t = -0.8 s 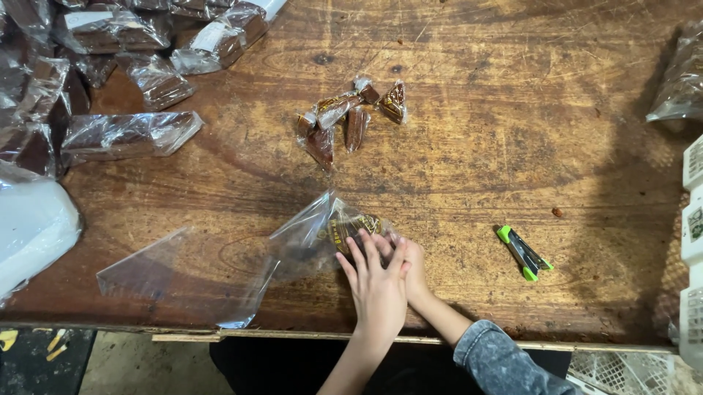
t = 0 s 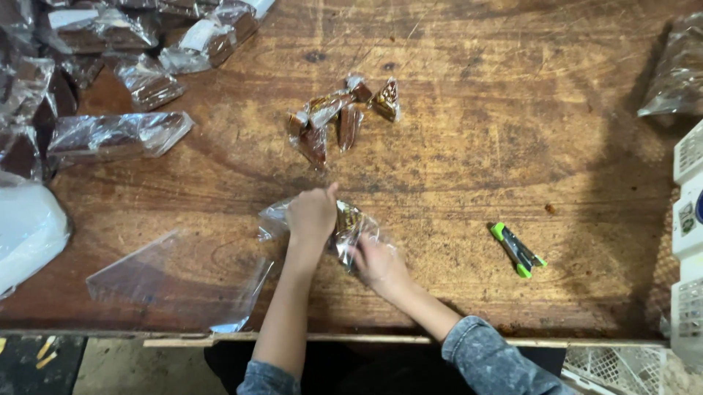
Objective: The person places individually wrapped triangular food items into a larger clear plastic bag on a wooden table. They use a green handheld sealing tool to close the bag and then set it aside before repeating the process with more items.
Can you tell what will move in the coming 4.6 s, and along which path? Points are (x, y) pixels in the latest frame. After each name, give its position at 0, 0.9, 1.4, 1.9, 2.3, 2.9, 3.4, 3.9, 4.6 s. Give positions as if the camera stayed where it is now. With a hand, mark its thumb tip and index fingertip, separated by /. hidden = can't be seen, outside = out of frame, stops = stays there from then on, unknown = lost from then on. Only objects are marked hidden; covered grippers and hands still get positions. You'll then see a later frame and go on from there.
clear plastic bag of triangular snacks: (335, 227) (374, 213) (374, 213) (374, 213) (374, 213) (374, 213) (374, 213) (361, 220) (351, 232)
wrapped brown triangular snack: (348, 127) (354, 115) (442, 187) (440, 189) (437, 188) (439, 187) (446, 202) (440, 197) (434, 198)
wrapped brown triangular snack: (297, 125) (297, 125) (297, 125) (297, 125) (303, 127) (310, 126) (421, 198) stops
left hand: (342, 191)/(325, 201) (365, 140)/(360, 108) (439, 177)/(426, 159) (342, 136)/(326, 131) (332, 148)/(316, 143) (314, 119)/(300, 118) (427, 183)/(422, 179) (415, 264)/(383, 218) (405, 274)/(412, 263)
right hand: (350, 255)/(360, 251) (449, 189)/(445, 183) (438, 204)/(468, 156) (430, 204)/(440, 178) (423, 202)/(436, 181) (424, 204)/(437, 181) (424, 206)/(422, 180) (410, 219)/(431, 199) (425, 210)/(440, 187)

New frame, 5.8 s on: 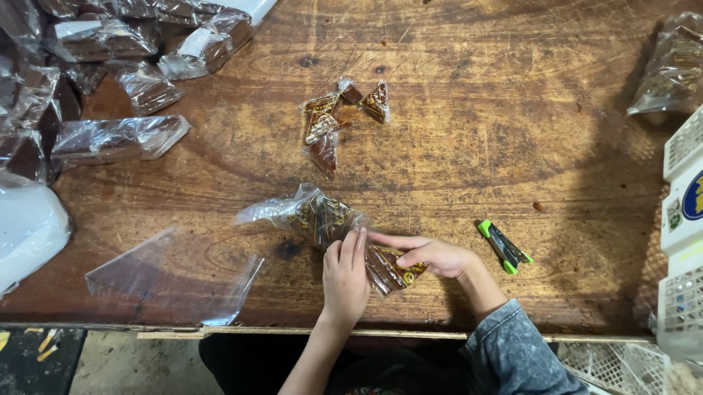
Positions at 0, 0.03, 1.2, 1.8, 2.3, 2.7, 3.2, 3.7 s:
clear plastic bag of triangular snacks: (326, 225) (326, 225) (323, 212) (309, 208) (284, 201) (268, 194) stops
wrapped brown triangular snack: (322, 128) (322, 128) (322, 128) (322, 128) (322, 128) (315, 125) (327, 128) (330, 160)
wrapped brown triangular snack: (325, 155) (325, 155) (325, 155) (325, 155) (325, 155) (325, 155) (325, 155) (327, 176)
left hand: (356, 256)/(361, 230) (358, 256)/(361, 231) (367, 256)/(373, 228) (362, 270)/(376, 236) (376, 268)/(371, 235) (372, 263)/(368, 233) (372, 262)/(368, 233) (377, 266)/(369, 233)
right hand: (398, 266)/(371, 237) (397, 265)/(371, 235) (367, 248)/(372, 233) (352, 268)/(341, 253) (363, 169)/(358, 176) (314, 126)/(307, 98) (329, 133)/(323, 117) (328, 169)/(319, 164)

